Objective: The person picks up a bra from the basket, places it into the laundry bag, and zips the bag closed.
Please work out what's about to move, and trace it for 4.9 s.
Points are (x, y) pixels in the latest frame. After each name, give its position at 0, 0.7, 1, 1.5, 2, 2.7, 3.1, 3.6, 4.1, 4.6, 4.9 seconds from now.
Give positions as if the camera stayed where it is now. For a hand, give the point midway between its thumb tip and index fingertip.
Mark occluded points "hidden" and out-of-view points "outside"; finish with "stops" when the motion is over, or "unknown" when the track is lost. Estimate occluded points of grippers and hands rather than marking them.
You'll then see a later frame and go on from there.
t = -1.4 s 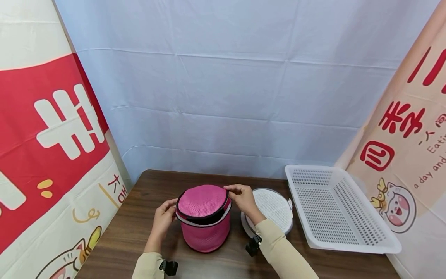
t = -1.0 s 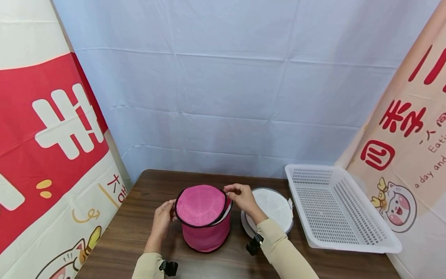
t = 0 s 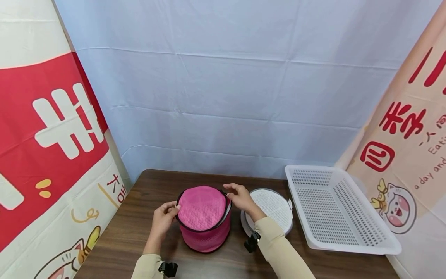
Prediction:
left hand: (184, 204) (184, 203) (182, 203) (182, 203) (183, 199) (194, 190) (200, 187) (207, 190) (206, 191) stops
right hand: (231, 190) (227, 191) (227, 193) (226, 191) (226, 192) (224, 192) stops

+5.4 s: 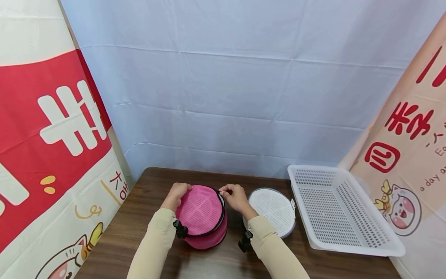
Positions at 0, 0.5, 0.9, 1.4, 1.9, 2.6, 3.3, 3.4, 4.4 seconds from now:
left hand: (196, 187) (189, 186) (188, 187) (191, 189) (196, 183) (219, 184) (216, 188) (216, 188) (206, 188)

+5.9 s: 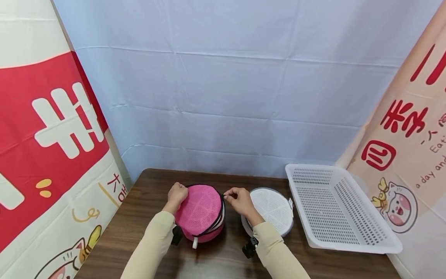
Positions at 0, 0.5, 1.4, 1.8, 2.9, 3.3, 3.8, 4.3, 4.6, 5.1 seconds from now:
left hand: (190, 189) (193, 190) (213, 183) (214, 188) (207, 188) (200, 187) (193, 187) (196, 186) (197, 184) (215, 185)
right hand: (230, 196) (230, 194) (225, 188) (224, 188) (226, 193) (228, 194) (228, 196) (229, 195) (229, 195) (225, 192)

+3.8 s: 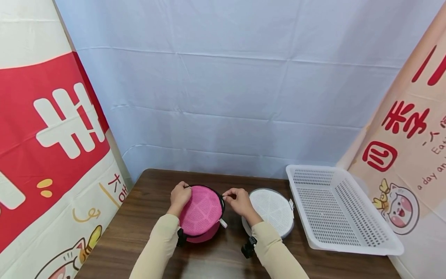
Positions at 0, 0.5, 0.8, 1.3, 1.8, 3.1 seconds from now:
left hand: (194, 188) (196, 187) (198, 185) (216, 186) (214, 190) (204, 185)

